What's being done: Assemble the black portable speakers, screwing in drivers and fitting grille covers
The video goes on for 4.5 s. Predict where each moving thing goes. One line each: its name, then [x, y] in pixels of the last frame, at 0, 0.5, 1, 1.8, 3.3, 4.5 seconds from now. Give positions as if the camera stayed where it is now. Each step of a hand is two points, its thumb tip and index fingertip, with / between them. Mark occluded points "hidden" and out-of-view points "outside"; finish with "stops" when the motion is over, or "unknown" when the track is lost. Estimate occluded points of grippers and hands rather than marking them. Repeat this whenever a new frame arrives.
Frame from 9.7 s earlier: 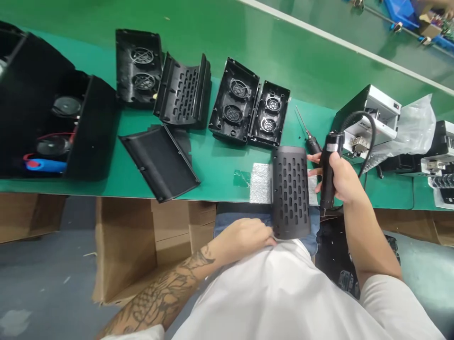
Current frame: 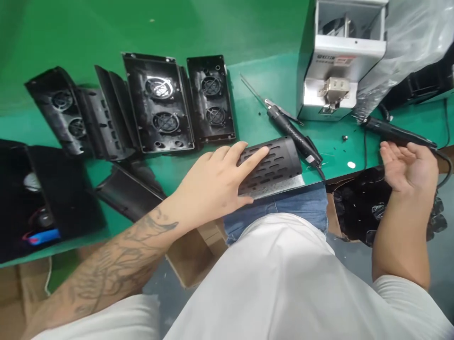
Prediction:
black electric screwdriver: [397, 135] [386, 144] stops
black portable speaker body: [259, 168] [250, 198] [281, 204] [346, 201] [376, 215] [385, 220]
black slotted grille cover: [262, 166] [250, 180] [272, 188] hidden hidden [390, 221]
left hand: [247, 195]/[262, 147] [255, 218]/[262, 163] [283, 228]/[284, 168] [326, 200]/[319, 177] [322, 167]/[343, 172] [380, 168]/[410, 153]
right hand: [412, 144]/[396, 141] [406, 159]/[393, 152] unknown

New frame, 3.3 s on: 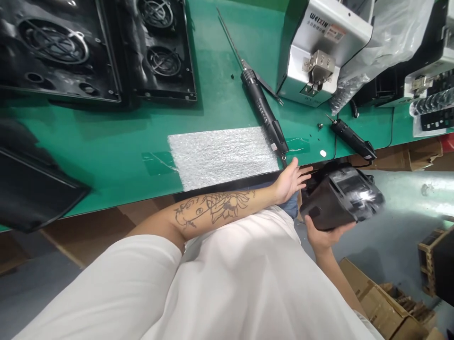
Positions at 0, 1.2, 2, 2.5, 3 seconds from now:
black portable speaker body: [340, 200] [340, 205] [345, 209] [352, 214] [343, 208]
black slotted grille cover: hidden [344, 206] [358, 212] [377, 219] [336, 204]
left hand: [296, 156]/[314, 163] [343, 162]/[365, 150] [367, 157]/[382, 140] [360, 174]/[358, 165] [311, 169]/[310, 171]
right hand: [304, 215]/[344, 212] [352, 220]/[335, 210] unknown

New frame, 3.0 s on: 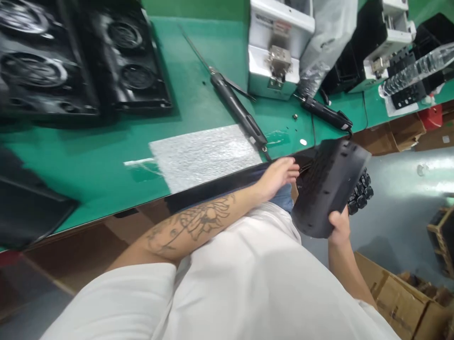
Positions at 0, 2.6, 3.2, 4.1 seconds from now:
black portable speaker body: [330, 187] hidden [307, 192] [304, 182]
left hand: [293, 154]/[294, 157] [279, 155]/[291, 158] [284, 156]/[292, 158] [279, 148]/[294, 153]

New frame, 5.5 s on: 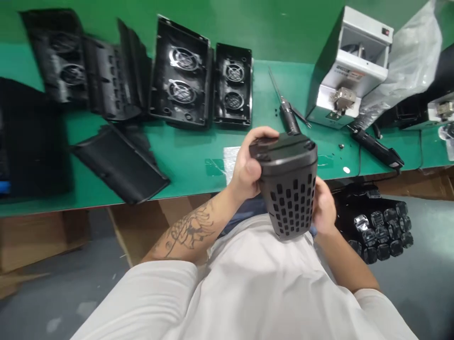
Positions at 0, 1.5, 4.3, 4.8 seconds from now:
black portable speaker body: [287, 184] [183, 241] [238, 162] [239, 162]
black slotted grille cover: [291, 203] hidden [331, 157] [312, 167]
left hand: [258, 170]/[281, 140] [168, 240]/[182, 223] [197, 143]/[212, 153] [207, 137]/[208, 140]
right hand: [319, 195]/[301, 174] [167, 227]/[172, 228] [358, 193]/[350, 187] [347, 195]/[340, 191]

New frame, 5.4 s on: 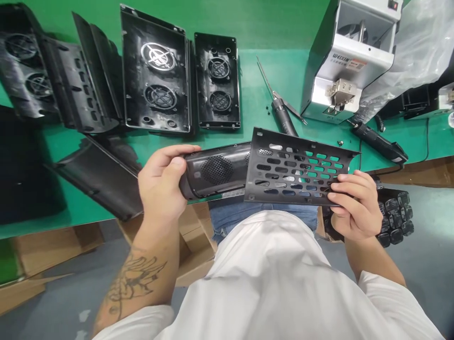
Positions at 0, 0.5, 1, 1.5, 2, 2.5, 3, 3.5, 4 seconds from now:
black portable speaker body: [238, 170] [230, 170] [238, 165] [238, 165] [238, 165] [238, 165] [238, 165] [247, 161] [238, 169]
black slotted grille cover: [299, 170] [294, 174] [295, 205] [279, 230] [254, 223] [250, 223] [270, 219] [331, 172] [331, 121]
left hand: [187, 158]/[190, 150] [192, 183]/[193, 169] [247, 227]/[218, 204] [230, 240]/[239, 234] [209, 242]/[214, 238] [211, 234]/[213, 233] [232, 243]/[239, 252] [226, 198]/[172, 143] [201, 198]/[181, 149]
right hand: [335, 206]/[331, 197] [328, 214]/[328, 203] unknown

